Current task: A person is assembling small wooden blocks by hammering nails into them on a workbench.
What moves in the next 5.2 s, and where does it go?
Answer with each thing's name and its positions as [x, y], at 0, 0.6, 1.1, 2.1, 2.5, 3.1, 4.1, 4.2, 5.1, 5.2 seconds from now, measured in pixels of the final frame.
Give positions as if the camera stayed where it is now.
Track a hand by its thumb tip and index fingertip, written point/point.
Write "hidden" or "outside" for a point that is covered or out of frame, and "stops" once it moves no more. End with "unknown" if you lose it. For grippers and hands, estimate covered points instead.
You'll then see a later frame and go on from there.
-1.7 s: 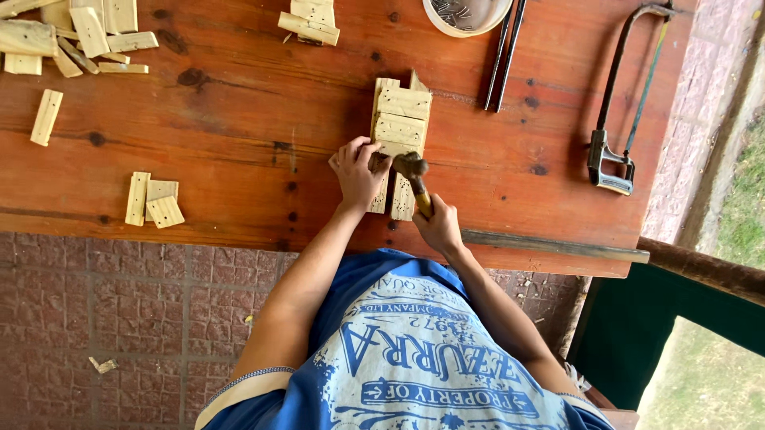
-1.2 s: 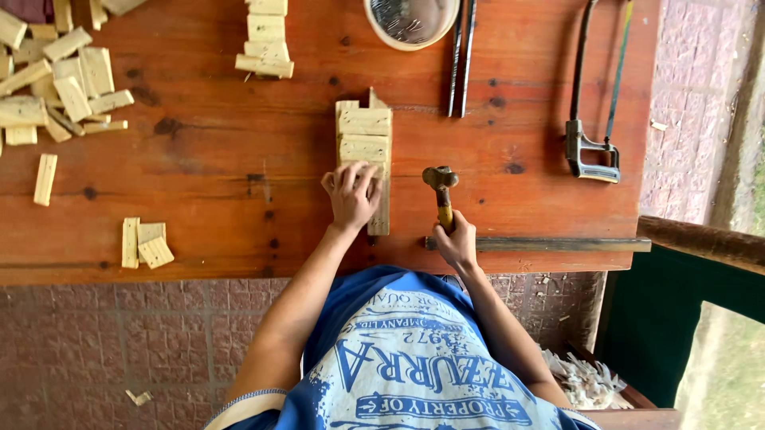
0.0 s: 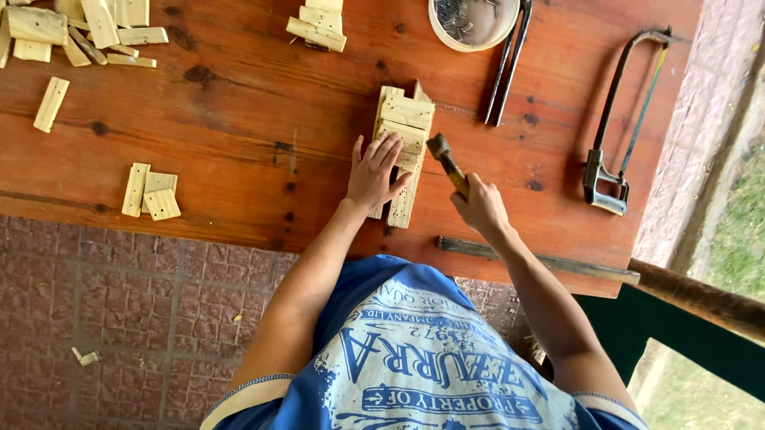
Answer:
ball-peen hammer with yellow handle: [451, 166] [466, 166] [472, 162] [432, 161] [450, 148] [440, 163] [516, 195] [518, 192] [555, 108] [551, 102]
left hand: [414, 173]/[402, 142] [410, 171]/[402, 143] [410, 169]/[403, 142] [407, 168]/[401, 144] [405, 166]/[401, 144] [404, 167]/[400, 145] [481, 183]/[451, 150] [482, 178]/[448, 149] [490, 171]/[460, 149] [495, 169]/[479, 152]
right hand: [458, 197]/[465, 189] [470, 196]/[481, 188] [476, 190]/[488, 182] [439, 193]/[448, 179] [450, 186]/[463, 176] [445, 199]/[456, 185] [513, 220]/[513, 218] [518, 219]/[518, 217] [549, 131]/[574, 116] [544, 126]/[570, 110]

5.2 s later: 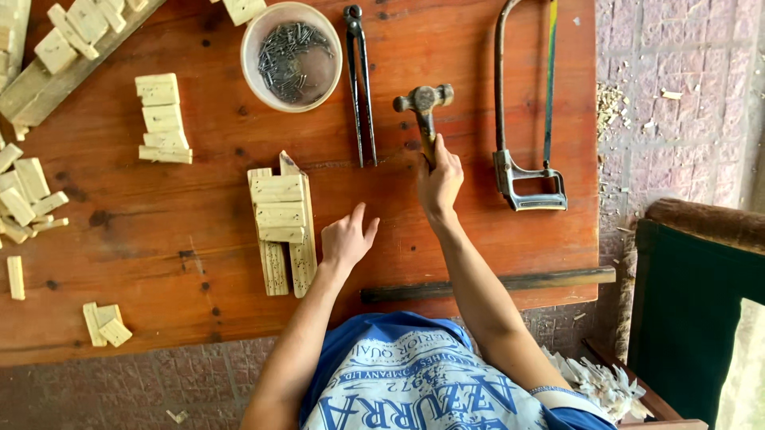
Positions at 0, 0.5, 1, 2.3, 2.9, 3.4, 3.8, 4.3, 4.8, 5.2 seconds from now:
left hand: [379, 222]/[363, 206] [393, 203]/[383, 198] [362, 220]/[356, 206] [260, 299]/[256, 276] [220, 328]/[222, 318] [157, 358]/[160, 350] [92, 372]/[100, 361] [81, 362]/[89, 353] [66, 367]/[80, 359] [83, 366]/[66, 358]
right hand: [421, 157]/[439, 135] [422, 140]/[436, 117] [394, 176]/[391, 162] [296, 294]/[312, 274] [254, 325]/[258, 313] [186, 339]/[188, 330] [119, 344]/[126, 332] [101, 356]/[95, 331] [105, 359]/[94, 333] [82, 359]/[78, 330]

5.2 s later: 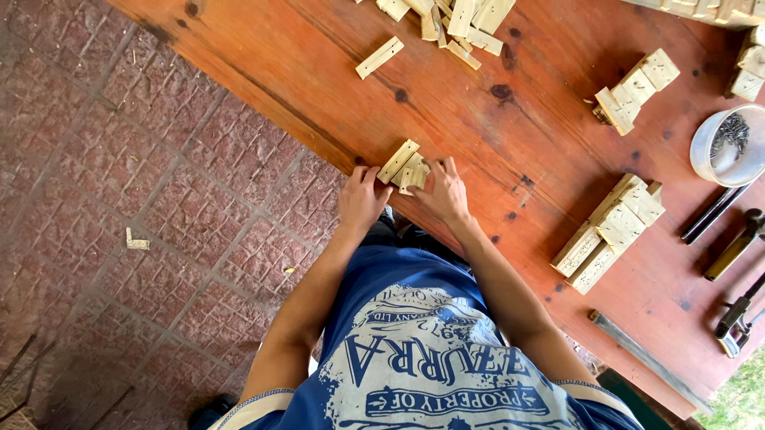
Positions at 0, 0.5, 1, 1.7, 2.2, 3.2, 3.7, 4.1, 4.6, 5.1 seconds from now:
ball-peen hammer with yellow handle: [738, 242] [738, 242] [738, 242] [738, 242] [738, 242] [738, 242] [738, 242] [763, 246] outside outside
narrow wooden slat with holes: [398, 161] [400, 158] [480, 194] [585, 272] [596, 248] [625, 265] [620, 253] stops
left hand: [389, 191]/[378, 170] [387, 183]/[381, 167] [457, 200]/[463, 178] [577, 275]/[587, 267] [604, 247]/[610, 240] [652, 274]/[660, 272] [687, 317]/[696, 296] [687, 311]/[694, 294] stops
right hand: [408, 189]/[422, 161] [422, 164]/[426, 145] [507, 213]/[512, 208] [603, 298]/[613, 293] [620, 273]/[627, 267] [644, 308]/[644, 304] [749, 288]/[763, 291] [758, 272]/[755, 265] outside/[755, 285] outside

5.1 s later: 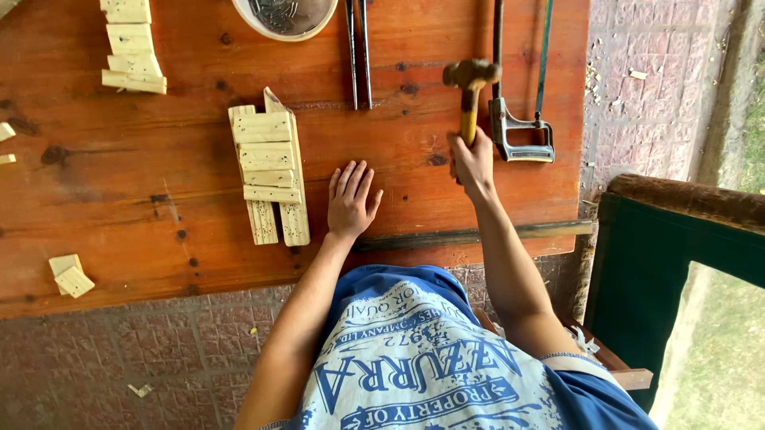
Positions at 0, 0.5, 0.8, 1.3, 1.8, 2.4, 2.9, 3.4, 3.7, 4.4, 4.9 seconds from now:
ball-peen hammer with yellow handle: [470, 102] [381, 167] [367, 166] [400, 174] [383, 181] [380, 148] [436, 62] [435, 53] stops
left hand: [382, 189]/[374, 172] [355, 190]/[329, 165] [357, 195]/[329, 164] [369, 187]/[346, 153] [360, 205]/[353, 186] [297, 218]/[296, 216] [350, 164]/[346, 151] [299, 68]/[285, 43] [296, 59]/[267, 15] stops
right hand: [452, 135]/[454, 141] [378, 201]/[378, 207] [364, 197]/[365, 204] [387, 205]/[387, 209] [373, 214]/[373, 221] [379, 180]/[386, 172] [426, 94]/[448, 80] [361, 80]/[357, 70] [292, 42]/[294, 42] outside outside

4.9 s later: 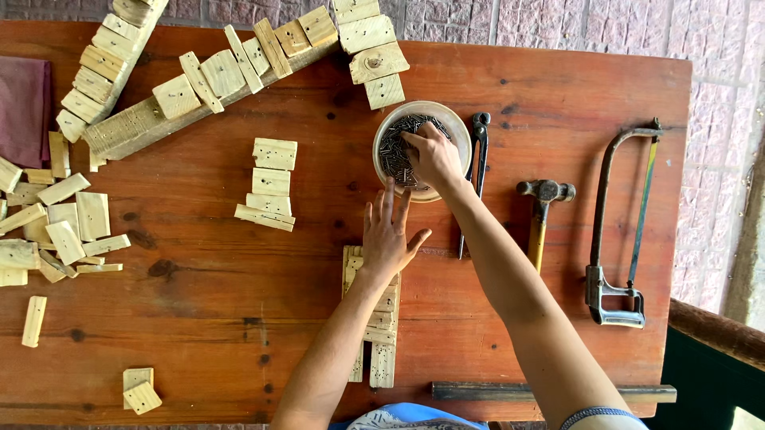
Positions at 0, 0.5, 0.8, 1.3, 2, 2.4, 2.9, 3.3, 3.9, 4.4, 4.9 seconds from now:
small metal nail: hidden [409, 156] [417, 262] [395, 351] [385, 351] [383, 355] [384, 353] [389, 355] hidden hidden hidden
left hand: [433, 229]/[410, 188] [427, 233]/[404, 191] [338, 288]/[333, 275] [371, 379]/[379, 374] [391, 392]/[382, 364] [392, 391]/[383, 364] [393, 391]/[383, 363] [395, 389]/[387, 362] [494, 359]/[503, 345] [516, 328]/[514, 311] [516, 328]/[514, 310]
right hand: [410, 152]/[404, 137] [412, 158]/[410, 153] [418, 274]/[416, 264] [397, 350]/[398, 348] [388, 350]/[387, 350] [386, 357]/[383, 358] [385, 356]/[384, 357] [405, 360]/[407, 352] [499, 347]/[500, 343] [560, 267]/[565, 266] [540, 239]/[550, 241]

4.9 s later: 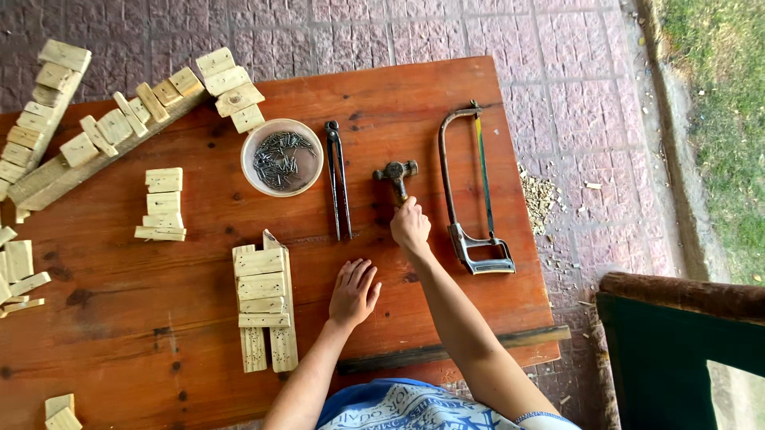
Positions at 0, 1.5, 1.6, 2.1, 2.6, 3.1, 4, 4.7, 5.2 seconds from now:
ball-peen hammer with yellow handle: [400, 191] [302, 333] [304, 333] [303, 333] [307, 331] [288, 339] [318, 324] [335, 307] [298, 347]
left hand: [380, 282]/[376, 268] [264, 347]/[249, 322] [264, 347]/[249, 322] [268, 348]/[251, 323] [265, 349]/[248, 322] [257, 353]/[233, 328] stops
right hand: [397, 209]/[407, 209] [300, 360]/[308, 363] [299, 358]/[306, 364] [299, 359]/[308, 360] [306, 357]/[315, 358] [285, 364]/[293, 366] [324, 356]/[332, 349] [337, 334]/[345, 338] [300, 372]/[307, 369]

